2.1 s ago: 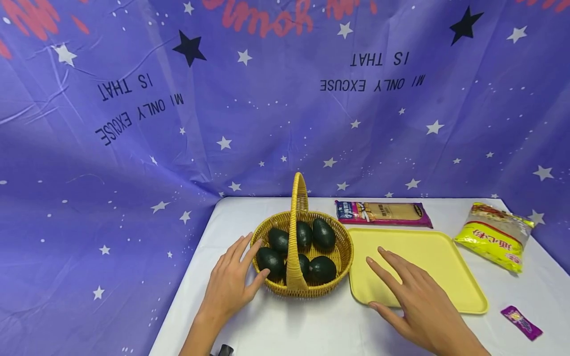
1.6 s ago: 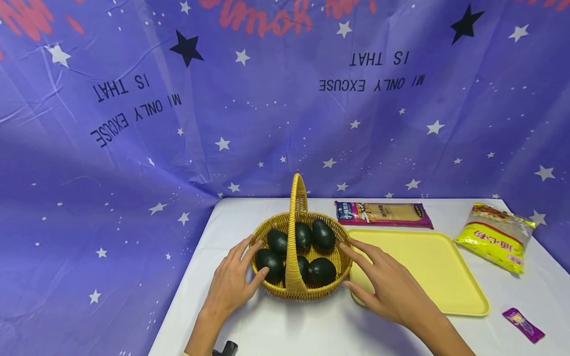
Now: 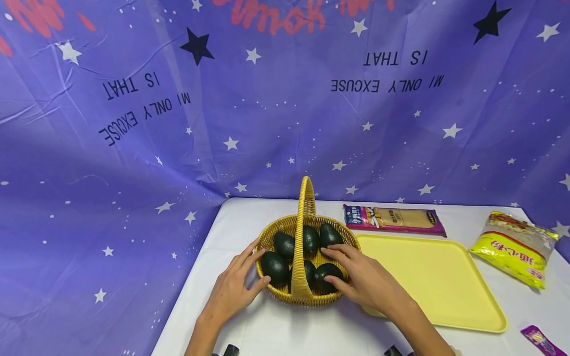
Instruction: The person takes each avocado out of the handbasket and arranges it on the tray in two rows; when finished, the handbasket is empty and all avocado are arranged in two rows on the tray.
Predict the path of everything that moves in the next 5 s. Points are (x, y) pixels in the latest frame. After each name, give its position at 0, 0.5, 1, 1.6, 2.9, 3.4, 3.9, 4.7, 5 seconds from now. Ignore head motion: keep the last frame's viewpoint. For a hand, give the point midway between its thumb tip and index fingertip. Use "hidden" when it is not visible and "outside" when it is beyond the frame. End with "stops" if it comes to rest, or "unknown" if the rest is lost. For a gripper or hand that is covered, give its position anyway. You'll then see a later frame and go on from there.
dark green avocado: (328, 277) (328, 277) (327, 277) (327, 274) (337, 258) (343, 255) (351, 249) (367, 241) (374, 238)
right hand: (322, 266) (320, 275) (318, 276) (316, 276) (331, 252) (338, 247) (347, 240) (366, 231) (373, 227)

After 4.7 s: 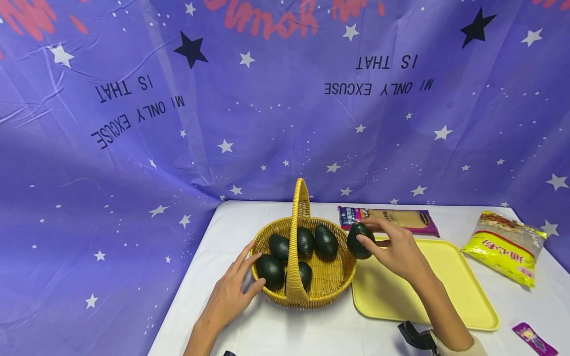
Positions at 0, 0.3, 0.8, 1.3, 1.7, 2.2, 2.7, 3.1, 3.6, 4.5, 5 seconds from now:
dark green avocado: (361, 241) (367, 239) (370, 239) (368, 242) (367, 244) (366, 247) (367, 250) (367, 251) (367, 249) (366, 252) (362, 251)

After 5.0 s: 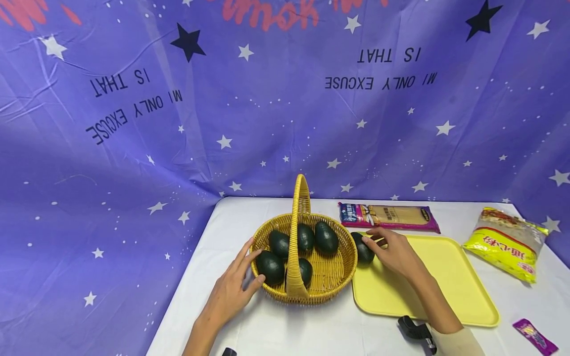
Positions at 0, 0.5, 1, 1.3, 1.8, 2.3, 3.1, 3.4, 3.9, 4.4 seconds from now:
right hand: (364, 237) (366, 236) (367, 235) (366, 233) (361, 231) (355, 232) (338, 241) (332, 246) (324, 253) (316, 260)

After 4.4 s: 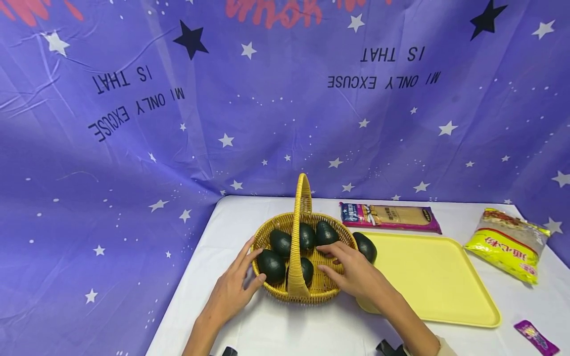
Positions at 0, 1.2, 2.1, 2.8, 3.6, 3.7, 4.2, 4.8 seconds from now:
dark green avocado: (301, 272) (301, 272) (300, 274) (303, 272) (307, 268) (307, 267) (310, 263) (313, 260)
right hand: (318, 260) (306, 267) (300, 271) (296, 280) (301, 275) (301, 273) (303, 267) (305, 264)

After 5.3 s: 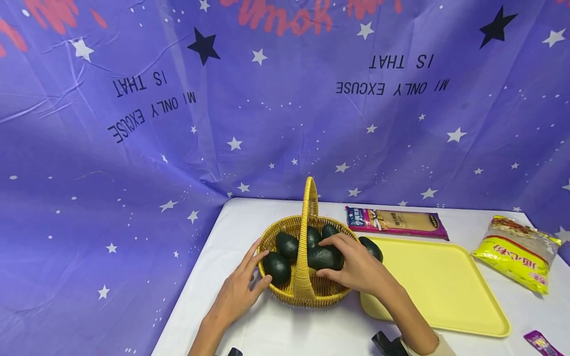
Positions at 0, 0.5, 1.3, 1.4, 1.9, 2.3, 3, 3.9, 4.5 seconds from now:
dark green avocado: (324, 258) (331, 251) (342, 245) (343, 244) (350, 241) (355, 239) (368, 234) (384, 232) (392, 234)
right hand: (318, 261) (324, 254) (336, 247) (337, 246) (344, 243) (350, 240) (363, 233) (379, 230) (387, 232)

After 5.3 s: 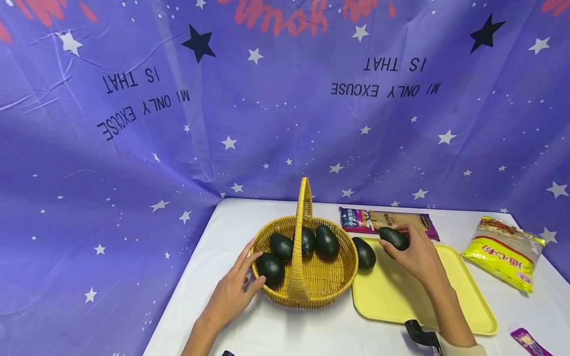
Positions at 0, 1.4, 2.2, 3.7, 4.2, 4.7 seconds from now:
right hand: (389, 237) (394, 242) (394, 242) (387, 232) (380, 232) (369, 234)

